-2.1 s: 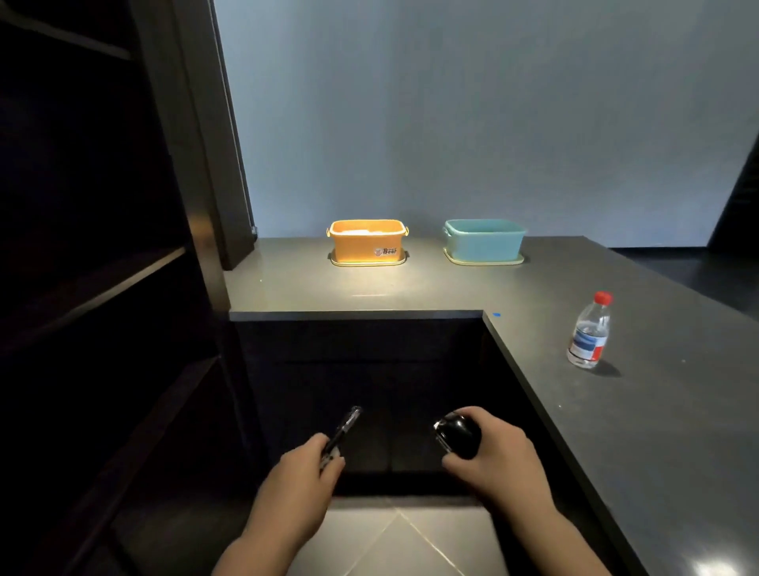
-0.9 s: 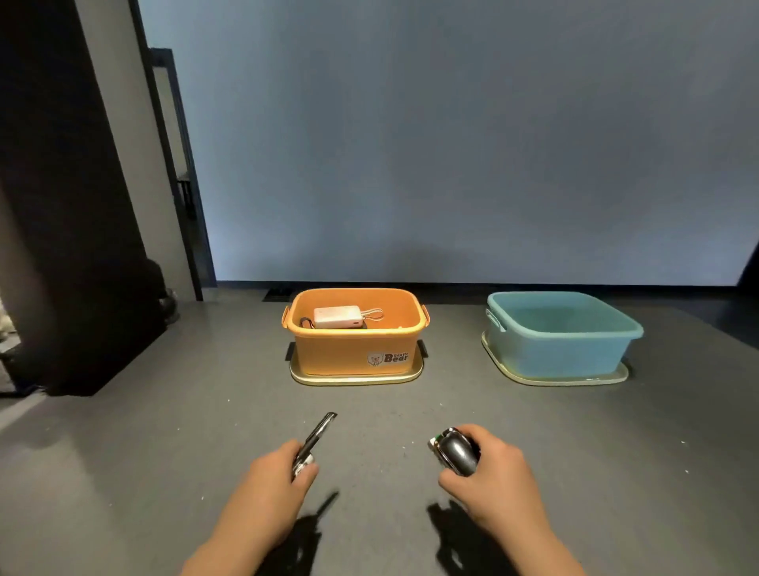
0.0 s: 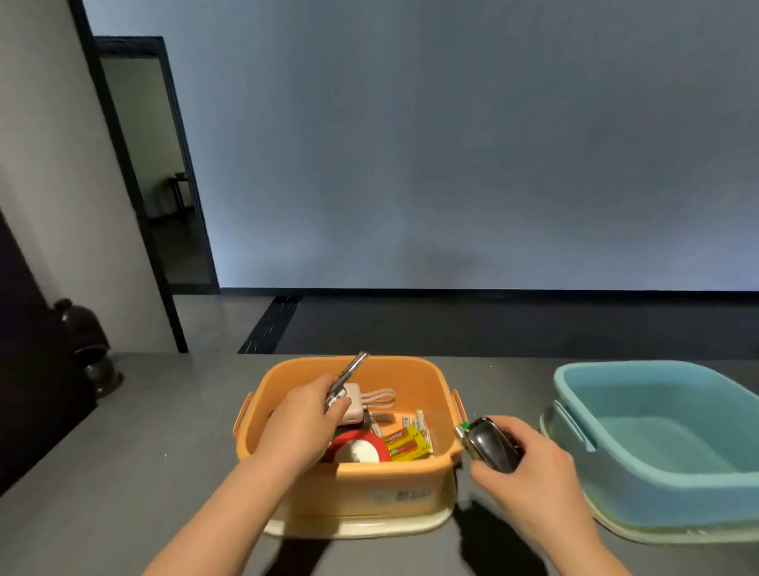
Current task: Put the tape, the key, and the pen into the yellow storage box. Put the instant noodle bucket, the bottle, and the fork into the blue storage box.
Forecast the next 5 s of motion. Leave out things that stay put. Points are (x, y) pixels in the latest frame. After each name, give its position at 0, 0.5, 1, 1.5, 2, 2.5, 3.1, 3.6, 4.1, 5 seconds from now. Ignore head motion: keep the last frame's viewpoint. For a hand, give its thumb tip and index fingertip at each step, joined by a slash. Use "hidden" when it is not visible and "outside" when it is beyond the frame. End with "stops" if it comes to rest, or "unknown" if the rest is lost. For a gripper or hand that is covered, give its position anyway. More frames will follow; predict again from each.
black pen: (344, 379) (366, 403) (368, 407) (377, 389) (395, 428) (395, 428) hidden hidden hidden hidden
black car key fob: (490, 444) (406, 400) (401, 413) (405, 450) (405, 450) (405, 450) hidden hidden hidden hidden
left hand: (348, 392)/(343, 397) (364, 410)/(363, 408) (365, 416)/(364, 414) (380, 399)/(377, 398) (369, 392)/(378, 388) (360, 524)/(355, 465) outside unknown
right hand: (470, 478)/(472, 440) (394, 414)/(404, 396) (387, 422)/(403, 405) (410, 388)/(408, 381) (412, 394)/(407, 401) (406, 514)/(408, 460) outside unknown

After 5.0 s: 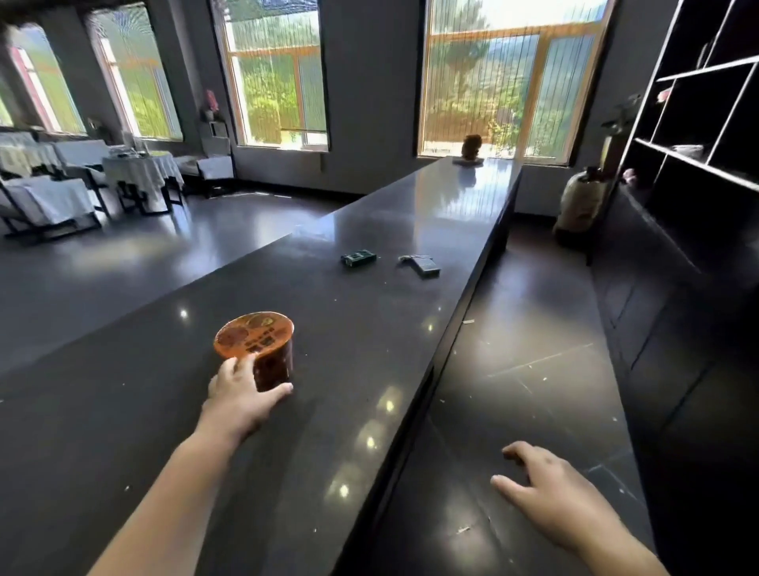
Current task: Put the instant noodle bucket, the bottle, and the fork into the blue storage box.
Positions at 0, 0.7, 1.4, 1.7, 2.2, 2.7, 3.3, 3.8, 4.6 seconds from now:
instant noodle cup with orange lid: (257, 350) (299, 328) (319, 315) (275, 357) (271, 348) (254, 346) (251, 347) (304, 353) outside
small white and green drink bottle: (239, 335) (239, 335) (239, 335) (239, 335) (237, 343) (260, 341) (284, 333) (328, 309) outside
wrapped plastic fork: hidden (266, 312) (266, 312) (266, 312) (249, 319) (247, 327) (276, 334) (320, 313) outside
left hand: (290, 386)/(254, 358) (332, 321)/(271, 308) (350, 304)/(291, 292) (312, 328)/(240, 335) (308, 322)/(240, 328) (293, 323)/(223, 324) (292, 325)/(221, 328) (343, 327)/(280, 333) outside
right hand: (488, 472)/(495, 444) (479, 327)/(477, 319) (364, 290)/(358, 286) (318, 301)/(309, 300) (244, 340)/(227, 333) (262, 344)/(254, 315) (285, 330)/(289, 317) (333, 307)/(331, 302) outside

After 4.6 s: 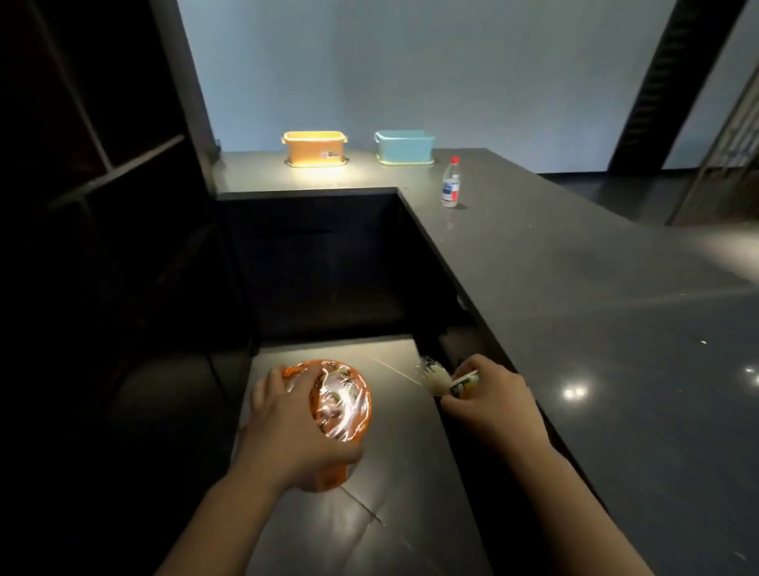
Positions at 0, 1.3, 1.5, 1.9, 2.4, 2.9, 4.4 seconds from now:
instant noodle cup with orange lid: (326, 416) (307, 207) (308, 178) (335, 159) (361, 145) (387, 113) (371, 135)
small white and green drink bottle: (465, 384) (356, 187) (356, 165) (379, 157) (393, 158) stops
wrapped plastic fork: (436, 378) (343, 179) (343, 156) (368, 148) (387, 147) (388, 155) (384, 148)
left hand: (361, 451)/(321, 358) (322, 206)/(304, 190) (321, 178)/(308, 162) (346, 161)/(337, 147) (371, 145)/(363, 136) (391, 116)/(392, 105) (376, 139)/(372, 150)
right hand: (442, 400)/(454, 384) (349, 196)/(355, 190) (350, 173)/(355, 169) (373, 163)/(378, 161) (389, 162)/(393, 159) (390, 166)/(394, 165) (393, 169)/(400, 161)

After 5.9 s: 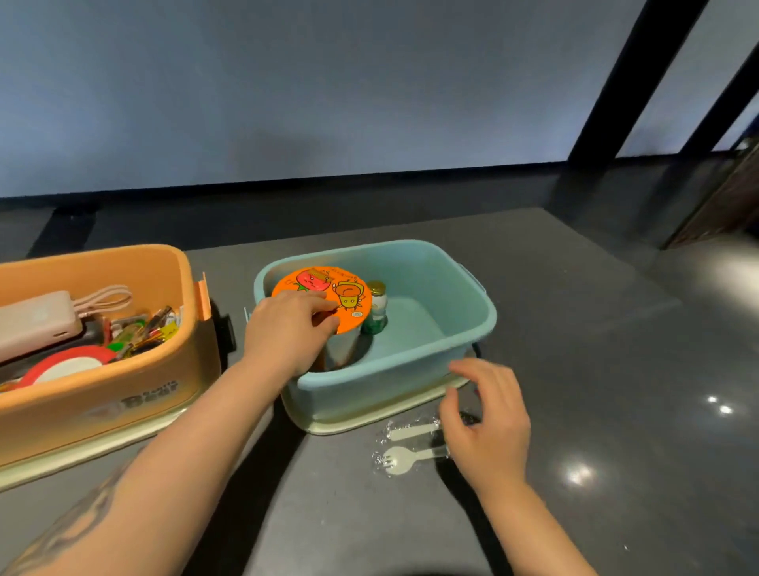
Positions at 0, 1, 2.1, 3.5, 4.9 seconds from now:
wrapped plastic fork: (414, 449) (438, 295) (399, 327) stops
water bottle with red cap: outside outside outside (643, 464) (423, 293)
left hand: (339, 311)/(337, 297) (345, 315)/(337, 292) (472, 502)/(480, 476) (409, 499)/(408, 439) (367, 474)/(376, 464)
right hand: (451, 391)/(446, 367) (426, 313)/(445, 310) (570, 499)/(581, 472) (612, 481)/(685, 442) (405, 286)/(431, 259)

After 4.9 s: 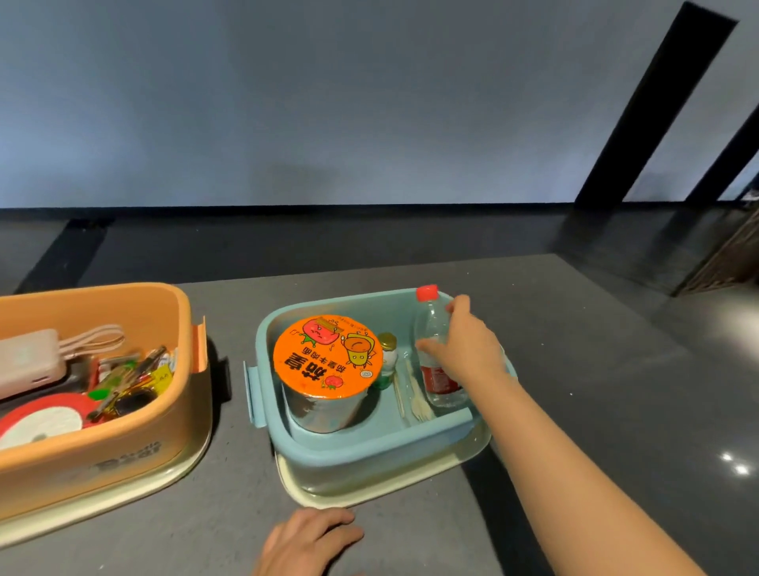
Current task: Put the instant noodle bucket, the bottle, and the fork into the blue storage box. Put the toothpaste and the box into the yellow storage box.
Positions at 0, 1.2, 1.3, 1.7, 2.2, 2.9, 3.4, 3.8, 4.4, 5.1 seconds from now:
water bottle with red cap: (438, 350) (441, 394) (441, 394) hidden hidden hidden hidden hidden hidden hidden
left hand: outside/(378, 558) (385, 543)/(402, 510) (419, 563)/(436, 531) outside unknown
right hand: (418, 341)/(447, 313) (511, 490)/(506, 451) (561, 560)/(557, 510) unknown

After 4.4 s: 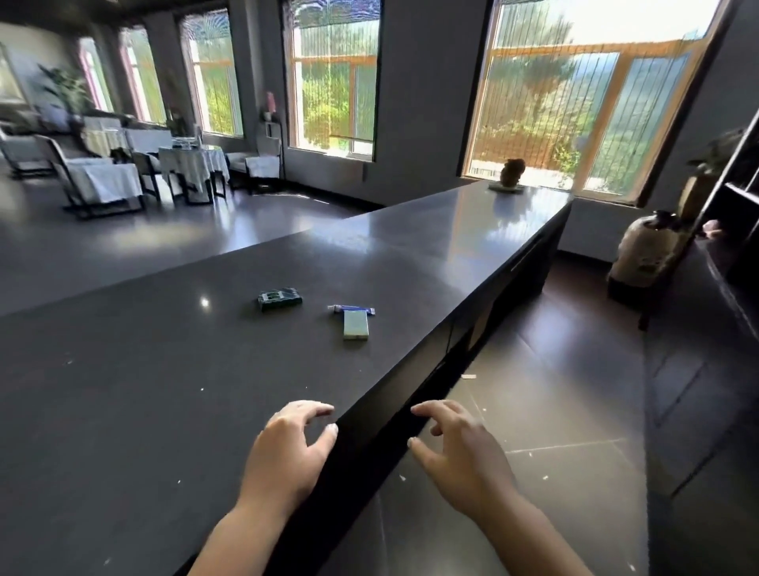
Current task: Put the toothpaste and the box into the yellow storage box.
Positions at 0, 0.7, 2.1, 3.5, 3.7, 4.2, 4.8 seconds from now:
pale green box: (356, 324) (356, 324) (247, 329) hidden hidden hidden hidden
blue toothpaste tube: (352, 310) (352, 310) (273, 298) hidden hidden hidden hidden
left hand: (334, 426)/(336, 409) (378, 325)/(361, 308) (261, 326)/(235, 313) unknown
right hand: (405, 435)/(405, 405) (384, 314)/(380, 303) (272, 301)/(264, 286) unknown

